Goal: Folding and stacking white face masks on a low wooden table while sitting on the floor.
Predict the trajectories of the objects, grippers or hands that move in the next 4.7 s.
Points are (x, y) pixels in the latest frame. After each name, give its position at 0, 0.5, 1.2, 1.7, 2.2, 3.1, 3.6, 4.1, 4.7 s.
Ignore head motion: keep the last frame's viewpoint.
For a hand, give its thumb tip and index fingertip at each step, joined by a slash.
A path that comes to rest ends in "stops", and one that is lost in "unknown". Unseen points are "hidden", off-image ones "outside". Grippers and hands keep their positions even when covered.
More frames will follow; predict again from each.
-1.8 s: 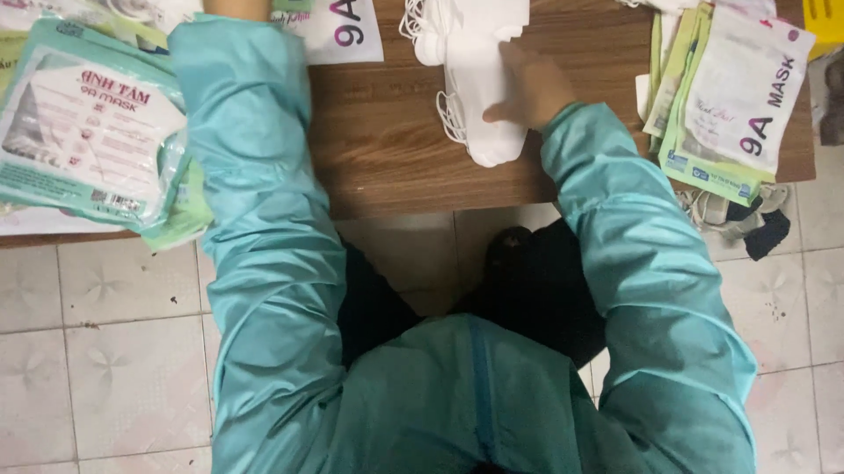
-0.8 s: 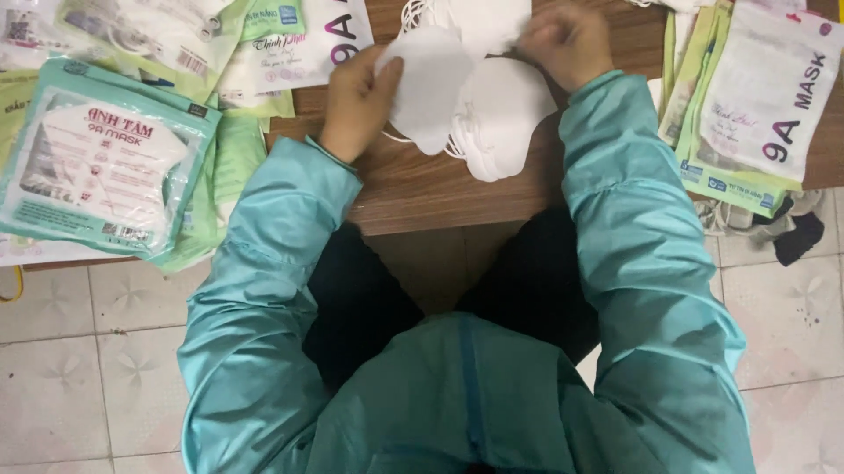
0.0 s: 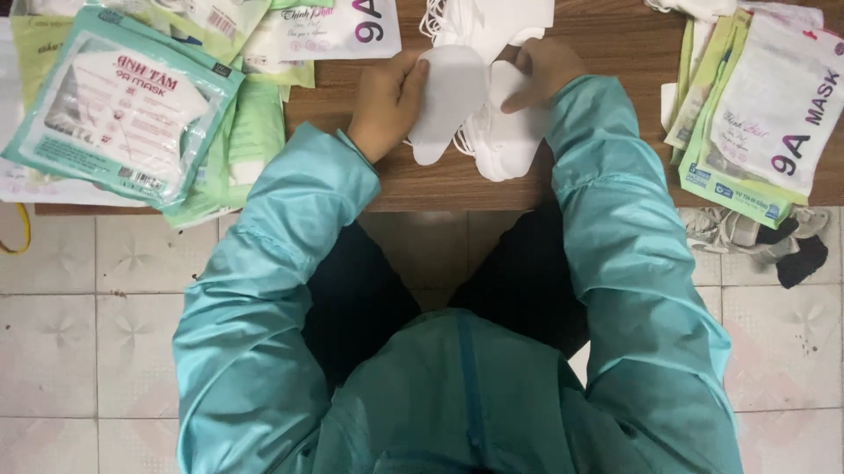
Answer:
stack of white face masks: (446, 100) (432, 102) (463, 132) (447, 100) (448, 103) (437, 115) (460, 131) (447, 103) (448, 104)
white folded face mask: (512, 112) (517, 108) (480, 126) hidden hidden hidden hidden hidden hidden
white folded face mask: hidden hidden hidden (503, 123) (496, 125) (486, 120) (468, 129) hidden hidden
white folded face mask: hidden hidden hidden hidden hidden hidden hidden (499, 129) (530, 120)
left hand: (421, 65)/(435, 56) (417, 66)/(425, 59) (459, 90)/(470, 79) (432, 61)/(441, 50) (434, 65)/(445, 60) (438, 65)/(447, 64) (449, 76)/(460, 70) (433, 60)/(440, 55) (434, 63)/(441, 56)
right hand: (514, 111)/(524, 72) (514, 78)/(522, 59) (468, 111)/(474, 84) (506, 87)/(518, 63) (504, 113)/(512, 68) (499, 74)/(501, 62) (480, 74)/(480, 64) (507, 114)/(519, 83) (557, 94)/(558, 84)

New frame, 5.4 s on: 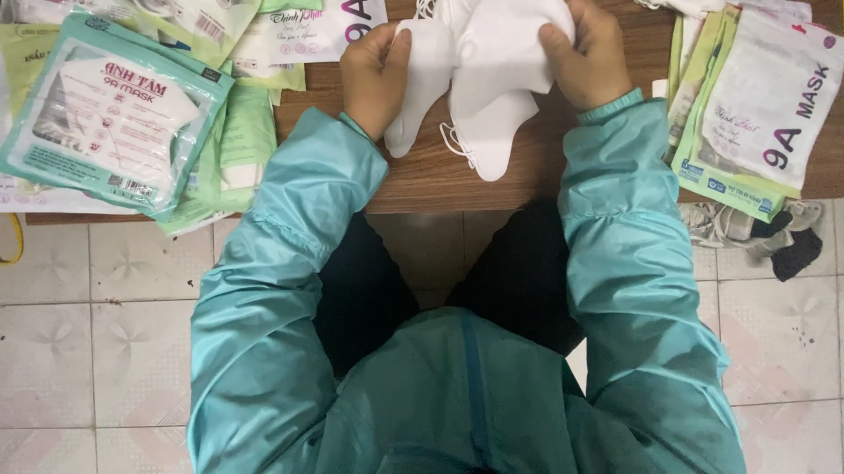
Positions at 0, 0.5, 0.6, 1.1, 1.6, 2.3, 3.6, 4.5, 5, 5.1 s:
stack of white face masks: (421, 82) (455, 101) (452, 103) (445, 90) (439, 89) (416, 89) (454, 84) (436, 70) stops
white folded face mask: (512, 42) (465, 97) (463, 97) hidden hidden hidden hidden hidden hidden hidden
white folded face mask: (489, 125) (489, 125) (489, 125) (489, 125) (459, 142) (335, 159) (374, 144) hidden hidden hidden
white folded face mask: hidden hidden hidden hidden hidden hidden (483, 150) (503, 108) (531, 86) (530, 87)
left hand: (405, 36)/(408, 26) (439, 52)/(449, 48) (440, 54)/(449, 53) (429, 48)/(438, 41) (427, 49)/(437, 48) (402, 40)/(411, 33) (434, 73)/(466, 32) (417, 53)/(435, 39) stops
right hand: (552, 33)/outside (487, 75)/(481, 69) (484, 76)/(477, 67) (504, 91)/(524, 74) (508, 107)/(512, 79) (509, 73)/(506, 25) (459, 79)/(464, 47) (526, 96)/(532, 75) (580, 46)/(577, 44) (579, 57)/(574, 46)

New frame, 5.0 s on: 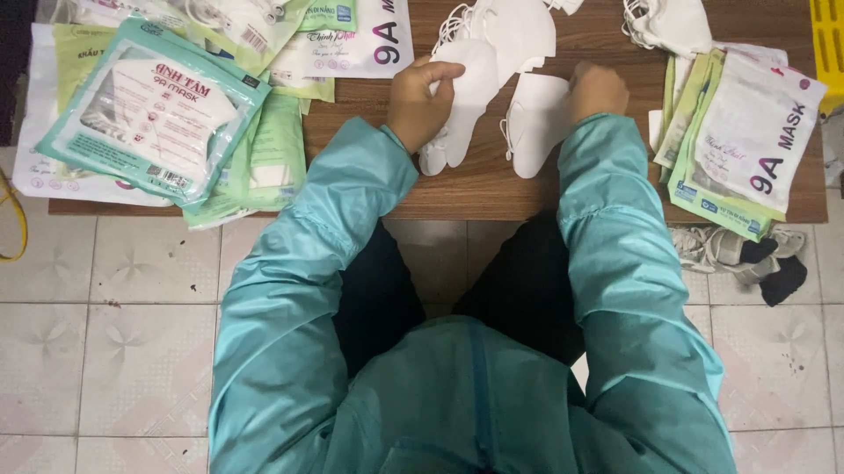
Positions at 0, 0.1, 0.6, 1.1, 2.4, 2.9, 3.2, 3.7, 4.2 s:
stack of white face masks: (466, 96) (466, 97) (464, 97) (464, 98) (468, 115) (467, 108) (466, 108) (463, 108) (452, 102)
white folded face mask: (538, 121) (537, 122) (527, 125) (527, 125) (486, 117) hidden hidden hidden hidden
white folded face mask: hidden hidden hidden hidden (521, 156) (516, 125) (515, 126) (515, 125) (534, 87)
left hand: (446, 83)/(463, 71) (446, 82)/(462, 71) (445, 83)/(462, 72) (449, 84)/(464, 73) (466, 67)/(465, 78) (444, 65)/(450, 68) (445, 65)/(452, 69) (444, 68)/(449, 72) (436, 63)/(439, 67)
right hand: (582, 88)/(579, 87) (582, 97)/(577, 88) (551, 115)/(560, 100) (552, 118)/(561, 96) (507, 79)/(506, 74) (531, 111)/(549, 88) (531, 119)/(547, 91) (532, 120)/(538, 104) (553, 72)/(556, 43)

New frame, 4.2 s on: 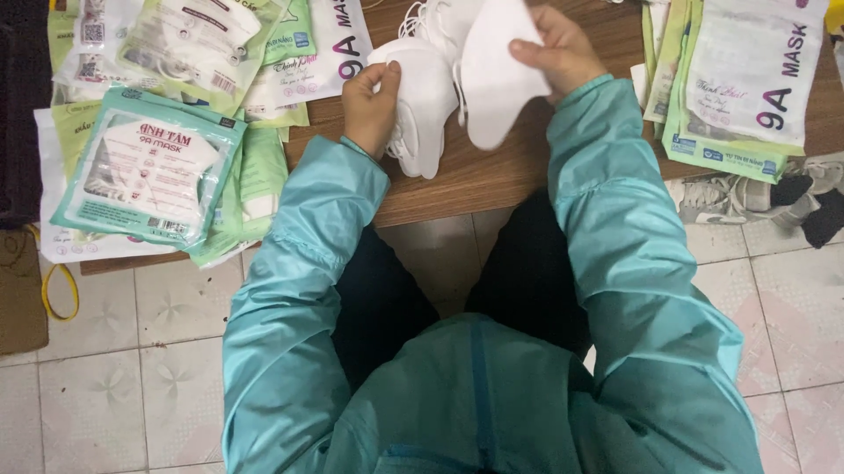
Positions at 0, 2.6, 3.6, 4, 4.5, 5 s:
stack of white face masks: (421, 103) (376, 89) (409, 93) stops
left hand: (394, 68)/(400, 71) (350, 63)/(357, 67) (378, 65)/(387, 67) stops
right hand: (513, 49)/(512, 17) outside (471, 33)/outside (467, 33)/outside (480, 4)/outside (484, 7)/outside

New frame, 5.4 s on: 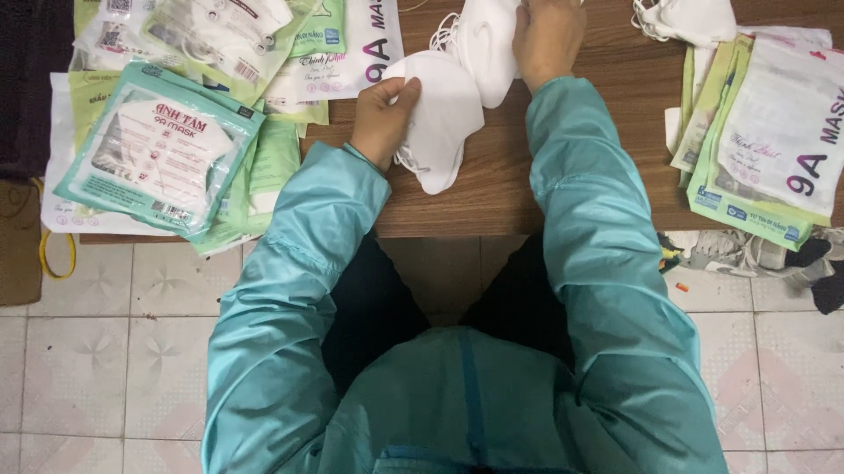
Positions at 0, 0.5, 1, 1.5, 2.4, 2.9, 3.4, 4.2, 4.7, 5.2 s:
stack of white face masks: (439, 116) (420, 108) (422, 109) (431, 121) (468, 117) (462, 201) (447, 108) (405, 115) (393, 139) (437, 111)
white folded face mask: (491, 46) (473, 74) (430, 99) hidden hidden hidden hidden hidden hidden hidden
left hand: (414, 86)/(421, 87) (398, 72)/(404, 75) (395, 75)/(396, 71) (389, 73)/(389, 74) (391, 89)/(406, 102) (369, 191)/(382, 188) (383, 183)/(385, 171) (307, 110)/(318, 102) (298, 67)/(365, 78) (413, 113)/(408, 65)
right hand: (526, 6)/outside (503, 28)/(510, 27) (472, 82)/(448, 48) (442, 142)/(436, 117) (463, 163)/(478, 142) (460, 195)/(464, 170) (432, 144)/(456, 106) (435, 126)/(430, 96) (440, 129)/(424, 100) (541, 58)/(540, 31)

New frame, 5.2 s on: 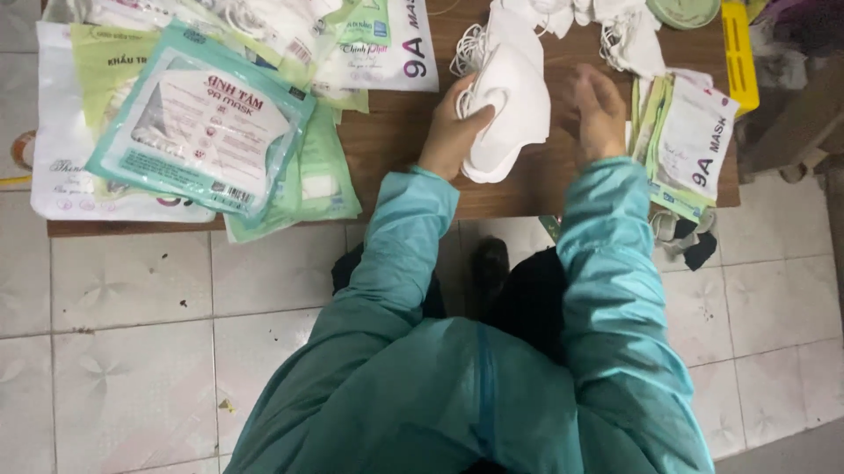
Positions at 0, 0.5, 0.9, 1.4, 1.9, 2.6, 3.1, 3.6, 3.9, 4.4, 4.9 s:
stack of white face masks: (505, 116) (494, 98) (500, 96) (501, 101) (492, 107) (497, 107) (497, 109) stops
left hand: (490, 114)/(478, 76) (484, 71)/(456, 64) (479, 54)/(475, 79) (469, 55)/(476, 86) (460, 63)/(466, 87) (469, 65)/(474, 83) (470, 66)/(475, 86) (470, 69)/(476, 91) stops
right hand: (580, 88)/(576, 69) (512, 91)/(520, 71) (510, 89)/(512, 73) (546, 79)/(520, 77) (535, 83)/(515, 80) (536, 89)/(520, 84) (523, 102)/(528, 68) (529, 94)/(517, 87) stops

